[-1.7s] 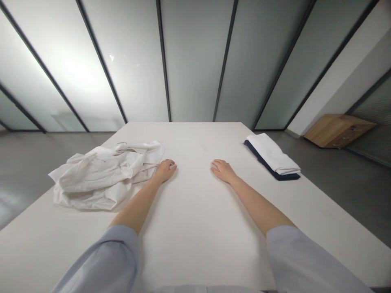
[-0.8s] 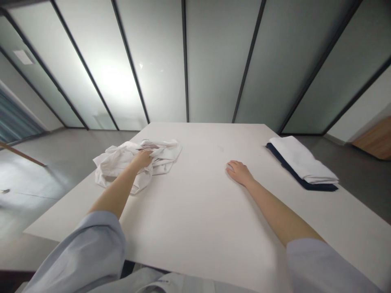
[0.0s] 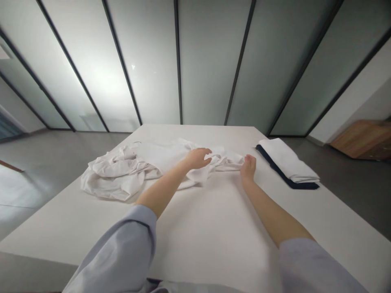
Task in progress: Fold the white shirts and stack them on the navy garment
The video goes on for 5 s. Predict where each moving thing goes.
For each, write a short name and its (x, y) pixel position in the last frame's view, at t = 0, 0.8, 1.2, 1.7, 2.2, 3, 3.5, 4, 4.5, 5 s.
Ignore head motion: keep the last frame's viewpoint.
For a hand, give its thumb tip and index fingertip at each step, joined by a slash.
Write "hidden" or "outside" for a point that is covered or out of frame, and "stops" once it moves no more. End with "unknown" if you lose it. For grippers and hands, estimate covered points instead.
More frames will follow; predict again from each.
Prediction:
white long-sleeved shirt: (192, 163) (201, 174) (203, 177) (217, 173) (205, 171) (211, 173) (203, 179) (205, 188) (205, 204) (208, 203)
left hand: (211, 160)/(212, 154) (203, 173)/(203, 169) (197, 170)/(195, 163) (205, 168)/(203, 156) unknown
right hand: (246, 158)/(245, 154) (235, 160)/(232, 157) (210, 174)/(209, 166) (226, 160)/(223, 159) (214, 165)/(208, 159) (256, 150)/(258, 144) (223, 170)/(225, 164) (222, 164)/(224, 158) (227, 160)/(227, 157) (233, 159)/(235, 156)

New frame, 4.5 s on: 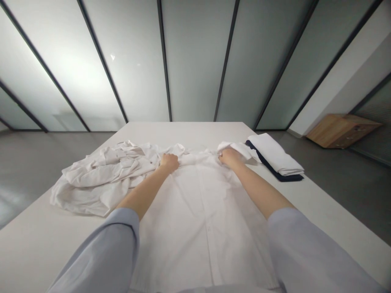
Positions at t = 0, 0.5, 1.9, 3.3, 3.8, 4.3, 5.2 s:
white long-sleeved shirt: (199, 203) (201, 203) (198, 193) (197, 181) (197, 182) (198, 182) (199, 184)
left hand: (177, 161)/(176, 161) (182, 154)/(177, 152) (187, 161)/(183, 156) (182, 164)/(178, 156) (179, 164)/(176, 159) (178, 164)/(177, 161) (186, 151)/(187, 150)
right hand: (218, 157)/(218, 154) (224, 155)/(226, 152) (203, 158)/(206, 154) (212, 161)/(214, 158) (211, 162)/(213, 158) (236, 153)/(241, 144) (215, 138)/(208, 141)

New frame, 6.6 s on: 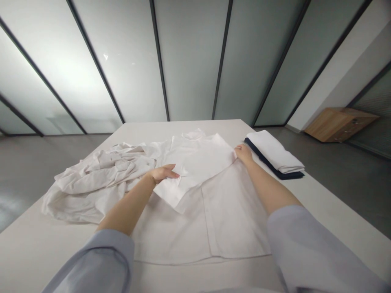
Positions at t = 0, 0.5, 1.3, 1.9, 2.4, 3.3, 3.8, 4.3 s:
white long-sleeved shirt: (199, 184) (200, 184) (199, 196) (199, 195) (198, 193) (199, 187) stops
left hand: (178, 179)/(185, 173) (179, 166)/(179, 159) (178, 174)/(177, 166) (178, 175)/(177, 167) (178, 174)/(177, 166) (181, 166)/(177, 160) (161, 153)/(159, 150) unknown
right hand: (236, 149)/(236, 147) (230, 154)/(233, 154) (233, 145)/(233, 145) (223, 145)/(223, 144) (219, 155)/(223, 149) (218, 162)/(221, 156) stops

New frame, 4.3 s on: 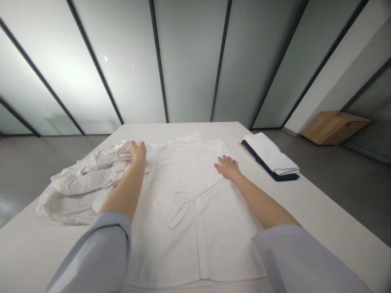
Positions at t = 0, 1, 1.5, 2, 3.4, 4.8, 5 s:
right hand: (216, 165)/(218, 158) (212, 147)/(211, 150) (243, 163)/(243, 156) (260, 193)/(250, 193) (223, 168)/(223, 165) (224, 159)/(220, 157) (223, 165)/(224, 158)

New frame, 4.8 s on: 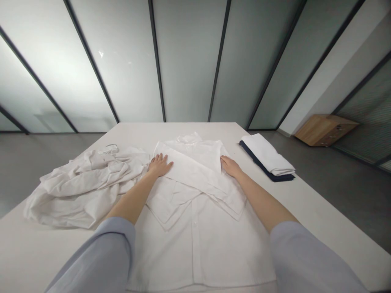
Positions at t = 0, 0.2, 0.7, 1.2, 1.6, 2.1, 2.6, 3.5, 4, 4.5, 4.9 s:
white long-sleeved shirt: (195, 190) (195, 190) (194, 191) (194, 203) (194, 211) (192, 221) (192, 218) (192, 221) (192, 211) (193, 194) (193, 184)
left hand: (172, 163)/(166, 156) (172, 164)/(166, 156) (177, 162)/(172, 153) (177, 170)/(171, 163) (178, 161)/(175, 154) (173, 165)/(171, 160) (174, 157)/(174, 155) (184, 168)/(179, 158) (195, 175)/(188, 165) (190, 164)/(185, 156) (187, 170)/(182, 166)
right hand: (222, 160)/(217, 157) (220, 166)/(221, 158) (211, 159)/(211, 155) (207, 170)/(209, 165) (203, 161)/(204, 156) (206, 164)/(204, 164) (203, 155)/(201, 153) unknown

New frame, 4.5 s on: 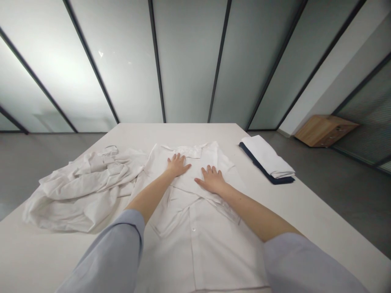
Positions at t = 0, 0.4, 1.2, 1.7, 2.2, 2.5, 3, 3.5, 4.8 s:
white long-sleeved shirt: (193, 195) (193, 186) (191, 175) (191, 164) (190, 163) (189, 157) (189, 156) (191, 158) (193, 156)
left hand: (190, 165)/(185, 157) (187, 172)/(182, 167) (181, 171)/(176, 166) (182, 169)/(177, 162) (179, 176)/(175, 178) (180, 177)/(178, 171) (185, 183)/(184, 179) (186, 186)/(184, 182) (150, 190)/(160, 183)
right hand: (195, 178)/(202, 169) (195, 171)/(202, 162) (205, 173)/(207, 165) (207, 166)/(208, 164) (205, 182)/(207, 181) (205, 181)/(205, 174) (209, 180)/(209, 181) (208, 182)/(207, 182) (243, 190)/(231, 185)

